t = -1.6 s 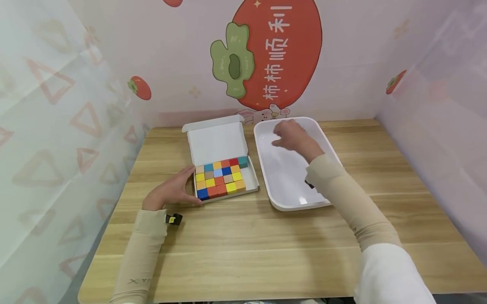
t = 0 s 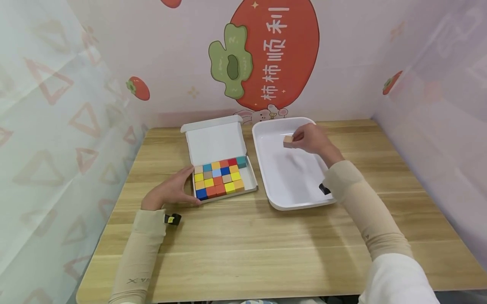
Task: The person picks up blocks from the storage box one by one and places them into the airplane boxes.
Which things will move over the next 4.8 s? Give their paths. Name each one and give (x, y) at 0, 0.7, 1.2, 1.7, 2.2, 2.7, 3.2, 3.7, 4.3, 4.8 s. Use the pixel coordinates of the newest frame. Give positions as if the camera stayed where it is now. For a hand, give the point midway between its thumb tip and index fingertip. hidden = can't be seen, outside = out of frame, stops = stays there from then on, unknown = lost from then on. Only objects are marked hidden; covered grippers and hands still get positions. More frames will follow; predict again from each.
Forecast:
plain wooden cube: (288, 141) (248, 156) (241, 165) stops
red cube: (295, 142) (295, 142) (295, 142) (295, 142) (295, 142) (295, 142) (295, 142) (295, 142) (292, 140) (274, 140)
right hand: (290, 144) (249, 157) (241, 166) (242, 168) (242, 166) (276, 138) (298, 142) (298, 144) (295, 139) (277, 139)

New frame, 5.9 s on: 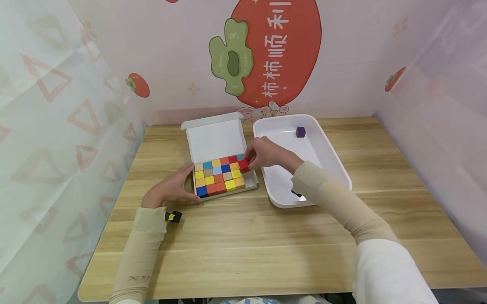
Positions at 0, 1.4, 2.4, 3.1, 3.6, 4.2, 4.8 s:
purple cube: (301, 132) (301, 132) (301, 132) (300, 131) (300, 130) (288, 131) (263, 152)
right hand: (245, 165) (246, 171) (298, 131) (303, 129) (303, 129) (288, 132) (265, 154)

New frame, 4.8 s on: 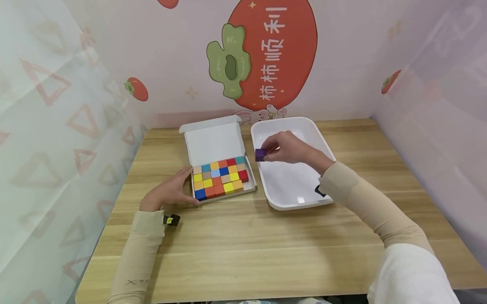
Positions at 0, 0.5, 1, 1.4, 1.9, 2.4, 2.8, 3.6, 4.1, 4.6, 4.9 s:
purple cube: (260, 155) (247, 175) (246, 179) (248, 182) (257, 177) stops
white cardboard box of colored blocks: (219, 171) (219, 171) (219, 171) (219, 171) (219, 171) (219, 171) (219, 171) (219, 170) (220, 170) (219, 161) (218, 152)
right hand: (262, 156) (248, 176) (245, 180) (247, 182) (246, 180) (272, 164) (308, 164) (326, 175) (327, 176) unknown

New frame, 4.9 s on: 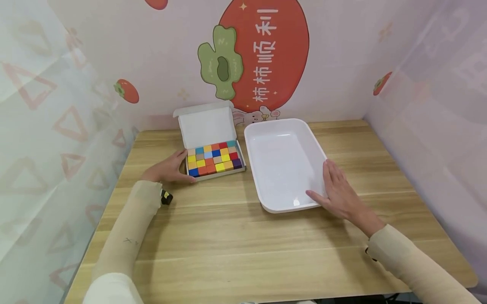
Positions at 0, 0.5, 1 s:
white cardboard box of colored blocks: (212, 153) (213, 144) (215, 141)
left hand: (191, 164) (194, 154) (195, 150)

